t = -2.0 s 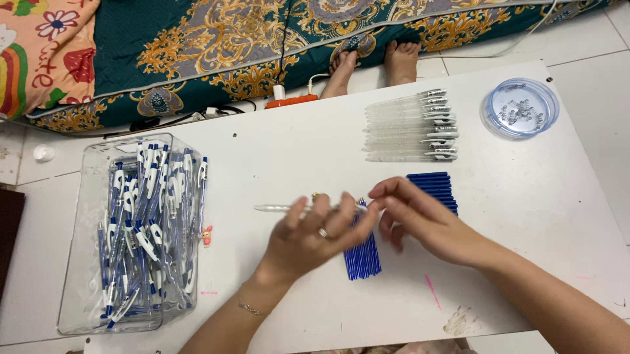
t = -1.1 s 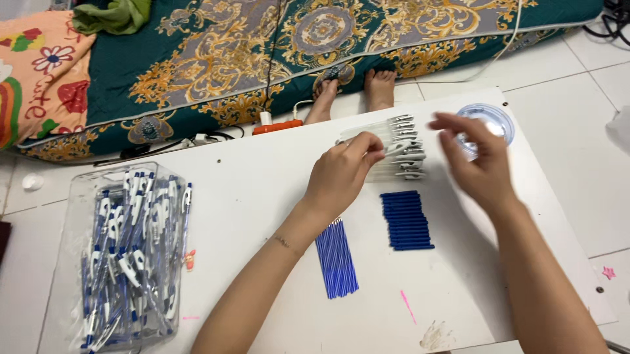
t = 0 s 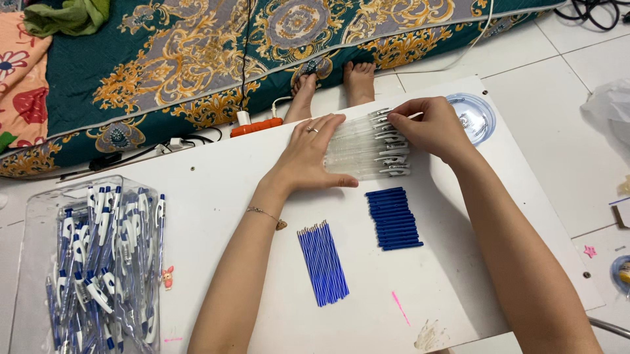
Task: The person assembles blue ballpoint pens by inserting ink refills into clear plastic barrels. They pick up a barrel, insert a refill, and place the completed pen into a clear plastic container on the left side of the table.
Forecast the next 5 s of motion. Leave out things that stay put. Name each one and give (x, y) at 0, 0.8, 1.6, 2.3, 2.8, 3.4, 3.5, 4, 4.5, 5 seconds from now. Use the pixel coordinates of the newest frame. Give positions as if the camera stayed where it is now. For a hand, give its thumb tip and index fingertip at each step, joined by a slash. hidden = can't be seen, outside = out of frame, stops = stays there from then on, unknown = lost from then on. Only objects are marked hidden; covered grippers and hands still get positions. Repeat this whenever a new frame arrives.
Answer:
row of dark blue pen tubes: (394, 218) (394, 218) (394, 218) (394, 218) (394, 218) (394, 218) (394, 218) (390, 215) (396, 203) (396, 201)
left hand: (359, 189)/(344, 117) (361, 190)/(346, 121) (365, 178)/(341, 117) (306, 124)/(310, 106) (304, 125)/(309, 108) (373, 186)/(357, 154) (397, 240)/(373, 185) (404, 245)/(366, 194) (411, 230)/(377, 187) (408, 237)/(377, 193)
right hand: (396, 123)/(393, 118) (411, 184)/(414, 144) (415, 179)/(413, 140) (400, 106)/(398, 93) (398, 105)/(392, 93) (411, 110)/(403, 93) (412, 117)/(407, 96) (419, 254)/(412, 201) (420, 238)/(414, 201) (423, 233)/(414, 196)

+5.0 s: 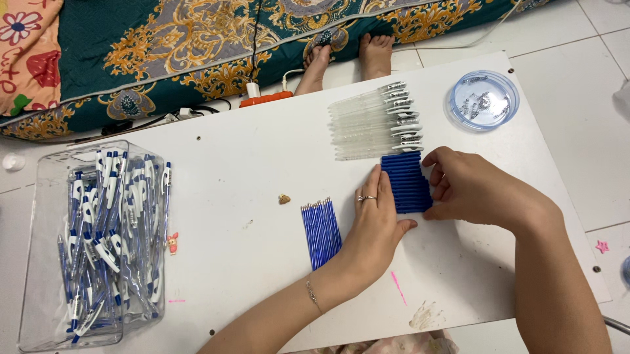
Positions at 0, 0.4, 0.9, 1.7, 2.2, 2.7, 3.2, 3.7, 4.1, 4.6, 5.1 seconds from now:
row of dark blue pen tubes: (406, 182) (406, 182) (406, 182) (406, 182) (405, 182) (404, 182) (404, 181) (404, 181) (403, 182) (397, 192) (397, 192)
left hand: (415, 220)/(386, 172) (409, 217)/(386, 171) (403, 218)/(381, 168) (402, 218)/(384, 170) (403, 218)/(386, 173) (401, 217)/(385, 171) (402, 217)/(385, 171) (402, 217)/(385, 172) (402, 219)/(384, 172) (217, 154)/(188, 118) (109, 209)/(90, 200)
right hand: (431, 217)/(425, 178) (431, 216)/(425, 176) (430, 215)/(428, 178) (430, 213)/(429, 177) (432, 211)/(429, 177) (429, 214)/(427, 174) (426, 215)/(428, 174) (419, 215)/(427, 175) (426, 215)/(430, 169) (442, 150)/(455, 121) (415, 159)/(422, 130)

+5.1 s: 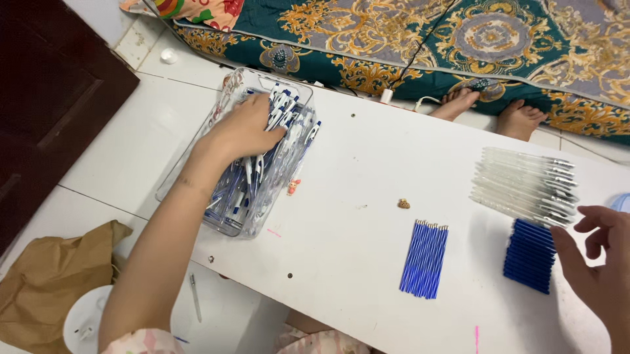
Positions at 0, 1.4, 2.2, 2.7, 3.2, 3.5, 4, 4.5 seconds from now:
handful of blue and white pens: (268, 133) (311, 161) stops
clear pen barrel with white clip: hidden hidden (445, 203) (430, 223) (440, 223) (408, 200) (414, 198) (415, 198)
dark blue pen tube: hidden hidden hidden hidden (491, 234) (561, 214) (530, 228) (528, 226)
left hand: (282, 127)/(269, 113) (335, 144)/(320, 121) (484, 205)/(494, 205) (470, 223)/(477, 224) (439, 218)/(487, 224) (430, 194)/(471, 200) (440, 193)/(466, 197) (440, 193)/(466, 197)
right hand: (556, 234)/(582, 213) (542, 238)/(562, 213) (514, 220)/(511, 223) (497, 235)/(490, 249) (501, 237)/(498, 239) (582, 227)/(590, 236) (555, 242)/(553, 241) (554, 241)/(551, 239)

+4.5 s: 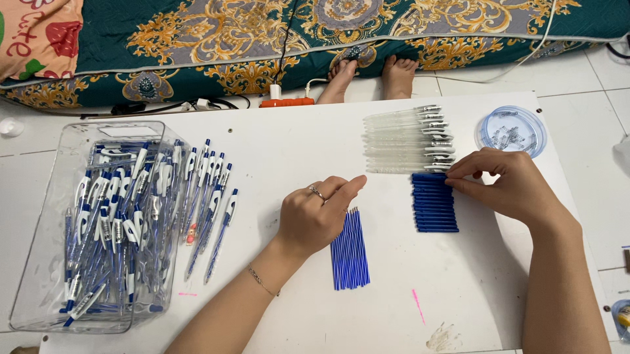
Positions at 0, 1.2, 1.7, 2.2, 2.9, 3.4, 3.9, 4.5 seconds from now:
clear pen barrel with white clip: (315, 200) (332, 198) (283, 178) (283, 170) (297, 175) (329, 202) (330, 197) (355, 201)
blue ink refill: hidden hidden (422, 171) (376, 215) (366, 243) hidden hidden hidden
left hand: (337, 184)/(360, 180) (379, 219)/(383, 217) (338, 170)/(343, 174) (321, 165)/(341, 173) (343, 179)/(355, 184) (379, 213)/(379, 221) (362, 199)/(367, 194) (373, 200)/(364, 195)
right hand: (453, 181)/(451, 181) (388, 222)/(377, 223) (457, 175)/(461, 183) (393, 229)/(385, 228) (370, 247)/(368, 245) (392, 209)/(365, 207) (502, 130)/(509, 115) (407, 193)/(403, 186)

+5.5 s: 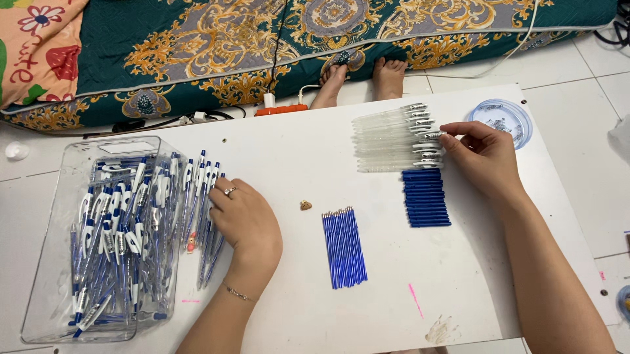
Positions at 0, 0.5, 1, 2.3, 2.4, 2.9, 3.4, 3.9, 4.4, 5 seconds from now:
clear pen barrel with white clip: (217, 244) (231, 232) (311, 201) (314, 210) (314, 210) (316, 211) (317, 219) (278, 193) (287, 194) (293, 194)
blue ink refill: hidden hidden hidden hidden hidden hidden hidden (388, 208) (378, 215) (359, 245)
left hand: (234, 196)/(236, 194) (239, 205)/(243, 199) (345, 192)/(345, 179) (316, 202)/(353, 191) (321, 200)/(352, 192) (322, 201)/(353, 194) (361, 213)/(374, 209) (306, 172)/(323, 173) (313, 187)/(336, 180) (328, 191)/(345, 179)
right hand: (444, 137)/(442, 129) (441, 136)/(440, 130) (433, 150)/(430, 148) (444, 185)/(441, 185) (444, 184)/(440, 184) (446, 184)/(442, 183) (379, 218)/(375, 212) (394, 231)/(402, 226) (383, 233)/(379, 231) (364, 251)/(359, 247)

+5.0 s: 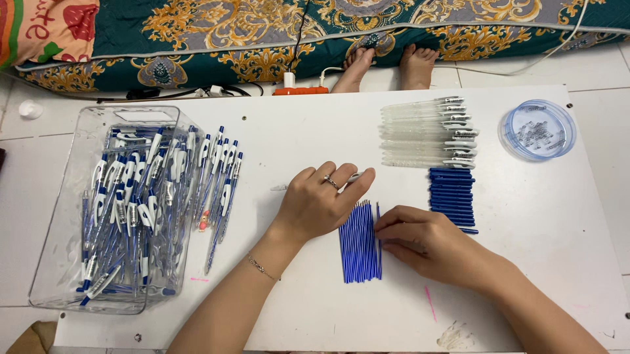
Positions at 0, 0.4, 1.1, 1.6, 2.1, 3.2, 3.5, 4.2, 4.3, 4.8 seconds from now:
clear pen barrel with white clip: (321, 182) (328, 171) (341, 193) (342, 197) (430, 135) (424, 133) (426, 132) hidden hidden hidden
blue and white ballpoint pen: hidden hidden hidden hidden (229, 193) (231, 194) (232, 194) (357, 196) (355, 200) (364, 218)
left hand: (353, 181)/(373, 171) (369, 187)/(375, 185) (382, 193)/(382, 196) (384, 199)/(373, 204) (251, 164)/(256, 157) (245, 191)/(246, 180) (247, 187)/(249, 177) (373, 198)/(382, 188) (375, 202)/(389, 191) (351, 221)/(405, 199)
right hand: (384, 247)/(378, 243) (382, 241)/(378, 233) (494, 149)/(477, 135) (397, 218)/(394, 197) (482, 134)/(480, 130) (475, 135)/(473, 134) (476, 135)/(477, 134) (409, 186)/(407, 183) (407, 191)/(404, 192) (425, 201)/(423, 205)

